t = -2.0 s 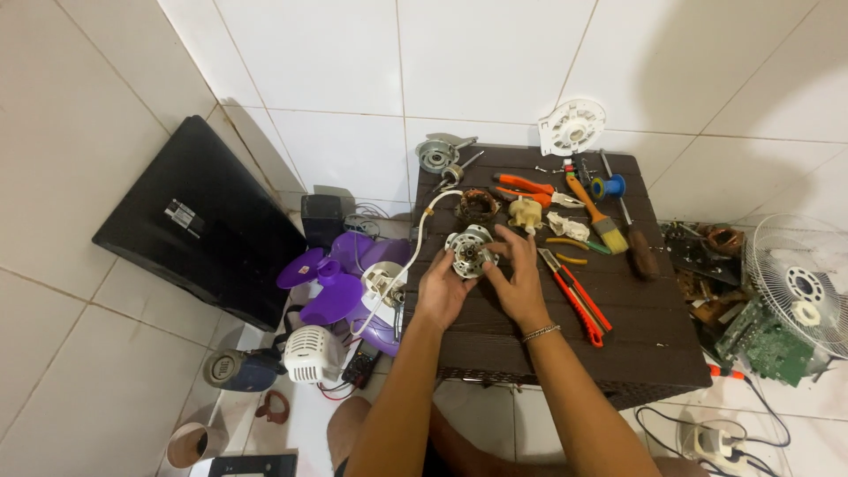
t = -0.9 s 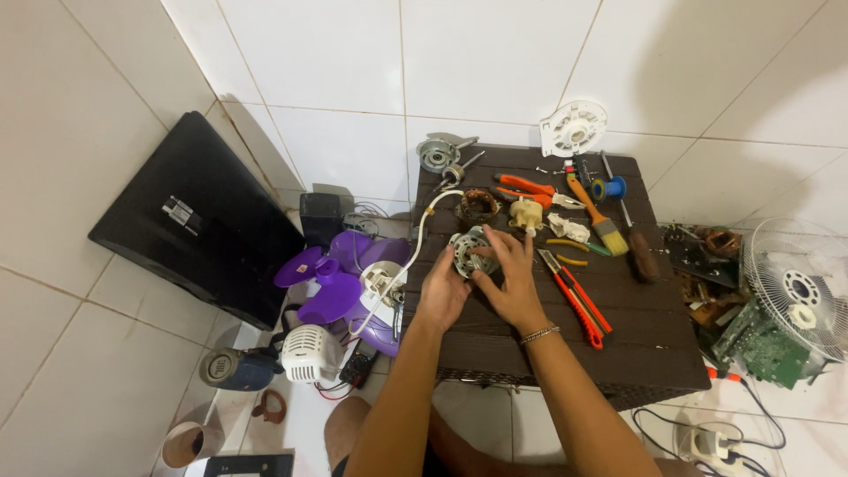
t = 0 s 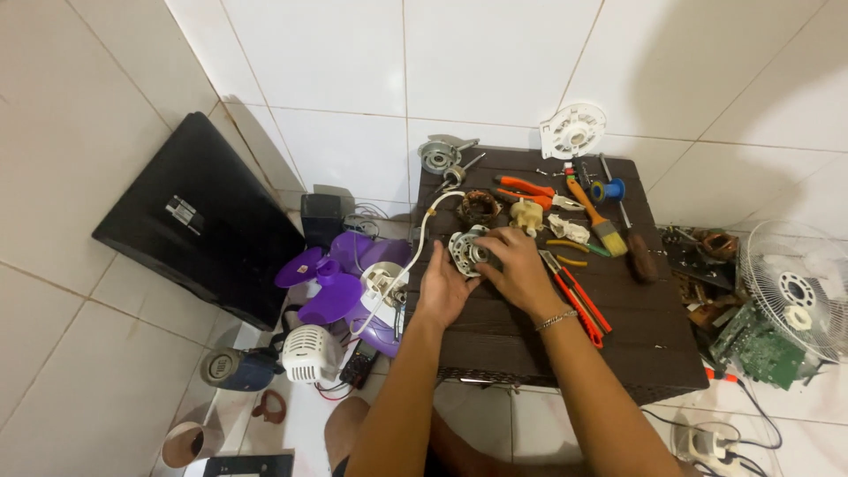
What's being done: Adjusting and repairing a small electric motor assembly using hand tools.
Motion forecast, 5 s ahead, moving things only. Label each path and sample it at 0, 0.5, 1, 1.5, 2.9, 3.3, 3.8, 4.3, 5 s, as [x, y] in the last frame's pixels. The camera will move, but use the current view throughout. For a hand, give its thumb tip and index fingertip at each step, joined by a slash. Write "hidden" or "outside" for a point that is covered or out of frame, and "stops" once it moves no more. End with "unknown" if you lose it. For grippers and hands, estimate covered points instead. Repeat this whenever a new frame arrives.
perforated metal motor end housing: [468, 253] [468, 254] [469, 256] [473, 257] [471, 258] [469, 258] [481, 258] [478, 258] [486, 261]
left hand: [433, 236]/[456, 231] [434, 234]/[458, 229] [442, 236]/[461, 234] [457, 244]/[468, 235] [461, 252]/[468, 242] [471, 261]/[468, 249] [475, 260]/[472, 245] [467, 260]/[465, 246] [479, 260]/[472, 244]
right hand: [476, 265]/[473, 240] [485, 266]/[470, 227] [485, 270]/[470, 223] [483, 266]/[475, 231] [481, 270]/[474, 240] [481, 274]/[474, 237] [486, 265]/[497, 250] [486, 264]/[510, 240] [487, 265]/[501, 251]

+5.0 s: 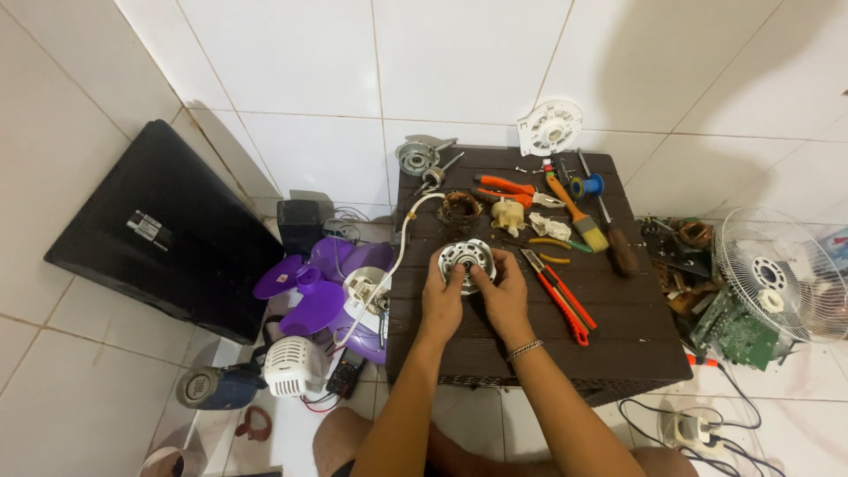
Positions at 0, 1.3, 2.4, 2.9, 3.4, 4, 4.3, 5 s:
small metal bearing retainer ring: [466, 266] [460, 261] [511, 246] [496, 247] hidden hidden hidden hidden
right hand: [468, 269]/[481, 254] [469, 264]/[490, 242] [524, 246]/[511, 246] [498, 253]/[492, 258] [485, 258]/[484, 246] [473, 263]/[477, 261] [474, 269]/[462, 264] [467, 262]/[463, 255]

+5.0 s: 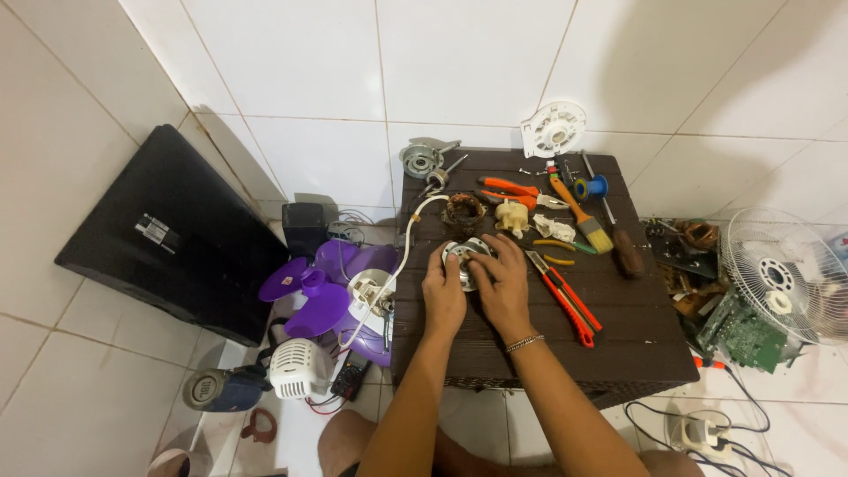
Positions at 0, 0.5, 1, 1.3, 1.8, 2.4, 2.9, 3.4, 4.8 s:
left hand: [452, 257]/[452, 244] [466, 267]/[450, 247] [467, 268]/[450, 250] [454, 254]/[453, 248] [451, 253]/[454, 248] [447, 254]/[450, 247] [448, 255]/[450, 246] [437, 255]/[439, 246] [475, 247]/[471, 246]
right hand: [471, 262]/[468, 254] [512, 250]/[505, 247] [499, 253]/[497, 241] [491, 258]/[492, 249] [474, 264]/[473, 259] [475, 265]/[470, 262] [476, 265]/[469, 262] [516, 259]/[520, 239] [485, 256]/[488, 257]

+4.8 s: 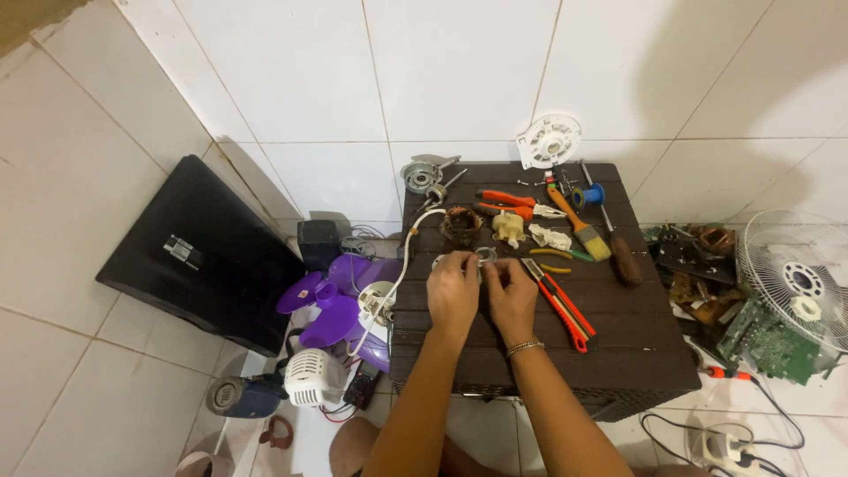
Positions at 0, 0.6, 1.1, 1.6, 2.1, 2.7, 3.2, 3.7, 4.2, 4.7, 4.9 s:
small metal bearing retainer ring: [485, 256] [487, 259] [481, 263] [479, 265] [478, 267] [480, 266] [486, 258] [479, 259] [478, 259] [473, 269] [468, 275]
left hand: [474, 259]/[471, 258] [474, 264]/[474, 269] [474, 260]/[470, 259] [472, 262]/[472, 259] [482, 263]/[472, 249] [476, 258]/[471, 260] [437, 262]/[426, 256] [438, 256]/[427, 260] [445, 265]/[436, 259] [426, 253]/[439, 253] [428, 263]/[447, 259]
right hand: [486, 267]/[490, 269] [497, 265]/[492, 272] [490, 267]/[488, 267] [495, 267]/[488, 275] [489, 268]/[489, 270] [489, 268]/[485, 270] [494, 262]/[495, 259] [474, 270]/[489, 245] [477, 272]/[491, 245] [466, 280]/[473, 254] [456, 286]/[463, 260]

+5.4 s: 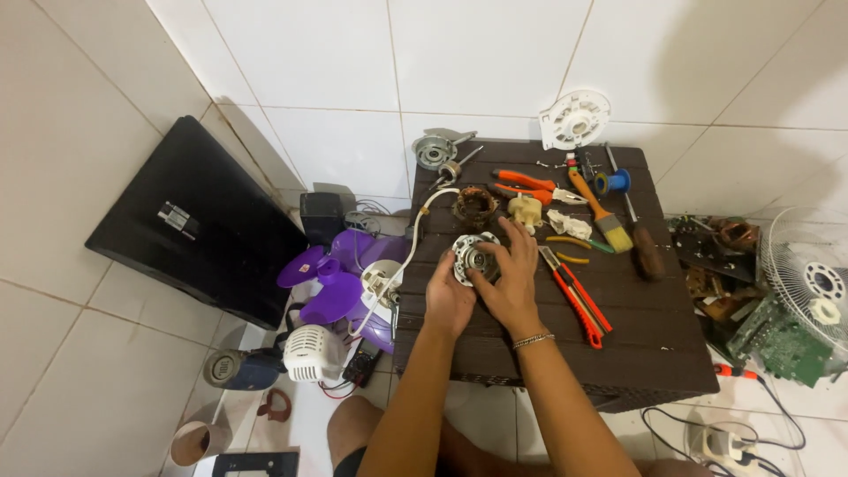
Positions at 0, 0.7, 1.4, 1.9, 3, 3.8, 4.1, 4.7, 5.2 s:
small metal bearing retainer ring: [477, 260] [473, 260] [476, 258] [476, 258] [478, 255] [494, 241] [492, 241] [494, 242] [494, 248]
left hand: [449, 249]/[455, 241] [448, 248]/[453, 244] [453, 249]/[461, 242] [451, 250]/[461, 246] [455, 253]/[461, 245] [462, 250]/[456, 246] [475, 244]/[474, 245] [481, 244]/[489, 250] [483, 249]/[488, 252]
right hand: [468, 267]/[478, 248] [467, 270]/[478, 249] [470, 267]/[476, 247] [469, 270]/[477, 250] [473, 267]/[483, 246] [490, 251]/[501, 231] [489, 254]/[500, 232] [491, 256]/[500, 235] [485, 262]/[500, 234]

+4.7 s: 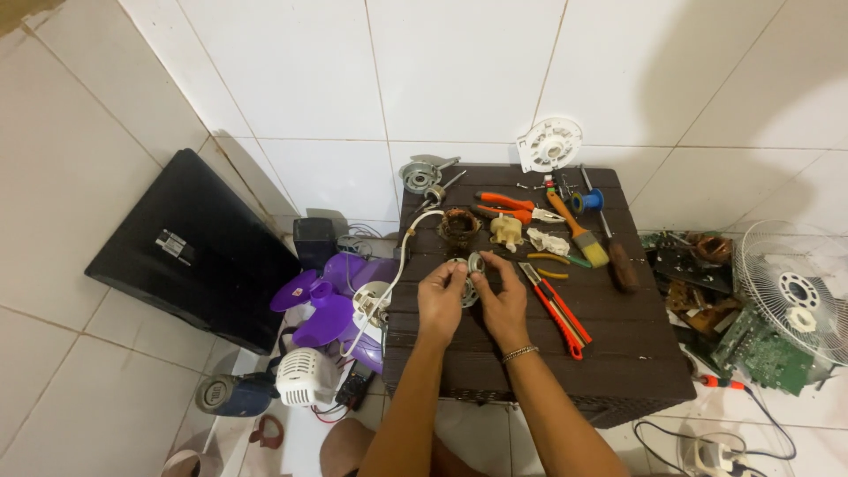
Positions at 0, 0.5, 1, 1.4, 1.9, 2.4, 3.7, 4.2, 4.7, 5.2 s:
left hand: [463, 265]/[471, 270] [466, 270]/[471, 272] [458, 269]/[464, 265] [460, 264]/[463, 266] [460, 269]/[463, 268] [456, 264]/[457, 264] [441, 273]/[435, 274] [451, 274]/[441, 263] stops
right hand: [473, 276]/[481, 255] [468, 281]/[481, 255] [468, 277]/[478, 254] [472, 276]/[486, 255] [472, 276]/[482, 255] [474, 272]/[485, 247] [483, 265]/[495, 245] [482, 268]/[493, 245] [478, 269]/[486, 246] [478, 268]/[486, 245]

